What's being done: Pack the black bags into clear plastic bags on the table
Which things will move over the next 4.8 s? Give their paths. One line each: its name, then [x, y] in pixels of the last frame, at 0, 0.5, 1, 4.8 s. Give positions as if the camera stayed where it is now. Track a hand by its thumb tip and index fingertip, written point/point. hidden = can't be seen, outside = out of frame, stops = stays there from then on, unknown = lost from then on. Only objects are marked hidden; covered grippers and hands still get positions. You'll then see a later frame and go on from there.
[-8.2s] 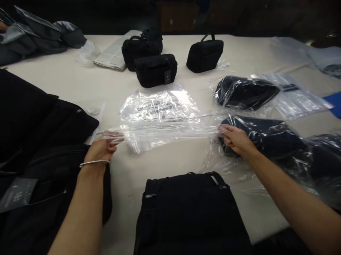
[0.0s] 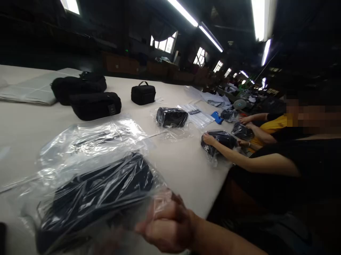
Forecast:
clear plastic bag: [93, 195] [94, 206] [95, 218] hidden
right hand: [142, 239]/[145, 249] [140, 190]/[137, 194] [144, 218]/[149, 225] unknown

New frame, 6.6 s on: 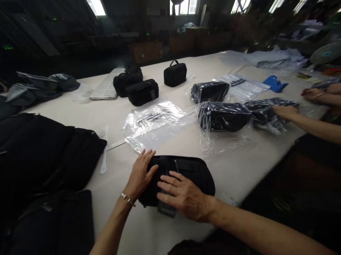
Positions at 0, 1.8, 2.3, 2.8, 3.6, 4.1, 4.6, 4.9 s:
black toiletry bag with gray tag: [178, 182] [183, 197] [183, 190] [176, 176] [179, 189] [173, 178] [167, 167] [167, 167]
right hand: [169, 201]/[156, 197] [204, 182]/[201, 187] [206, 167]/[207, 173] [202, 160]/[204, 175] [185, 173]/[186, 177] [195, 157]/[197, 161] unknown

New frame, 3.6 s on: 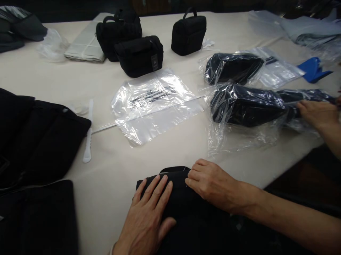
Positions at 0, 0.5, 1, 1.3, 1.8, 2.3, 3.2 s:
black toiletry bag with gray tag: [184, 212] [179, 206] [171, 188] stops
clear plastic bag: [155, 105] [155, 105] [152, 105] [153, 104] [148, 107] [155, 112] [168, 124]
left hand: [168, 211]/[173, 185] [161, 206]/[163, 179] [149, 135]/[148, 136] [138, 129]/[140, 132] [147, 134]/[147, 129] [148, 127]/[149, 125] [124, 140]/[121, 143]
right hand: [191, 184]/[192, 189] [206, 162]/[208, 166] unknown

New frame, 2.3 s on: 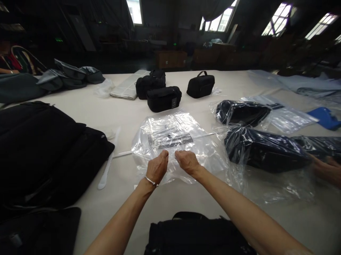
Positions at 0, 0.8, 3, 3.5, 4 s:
black toiletry bag with gray tag: [197, 238] [197, 238] outside [179, 248] [185, 253]
clear plastic bag: [175, 145] [188, 160] outside outside outside
left hand: [167, 159]/[167, 157] [145, 170]/[142, 172] unknown
right hand: [178, 158]/[177, 158] [240, 174]/[247, 176] outside outside outside

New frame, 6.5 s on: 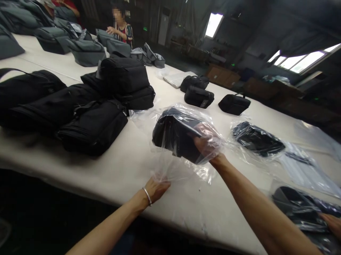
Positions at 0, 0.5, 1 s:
black toiletry bag with gray tag: [182, 136] [178, 148] [179, 150]
clear plastic bag: [178, 143] [172, 156] [169, 163]
left hand: [164, 185]/[168, 188] [135, 193]/[144, 185] [151, 200]/[158, 192]
right hand: [189, 132]/[191, 133] [179, 156]/[176, 146] [209, 200]/[211, 192]

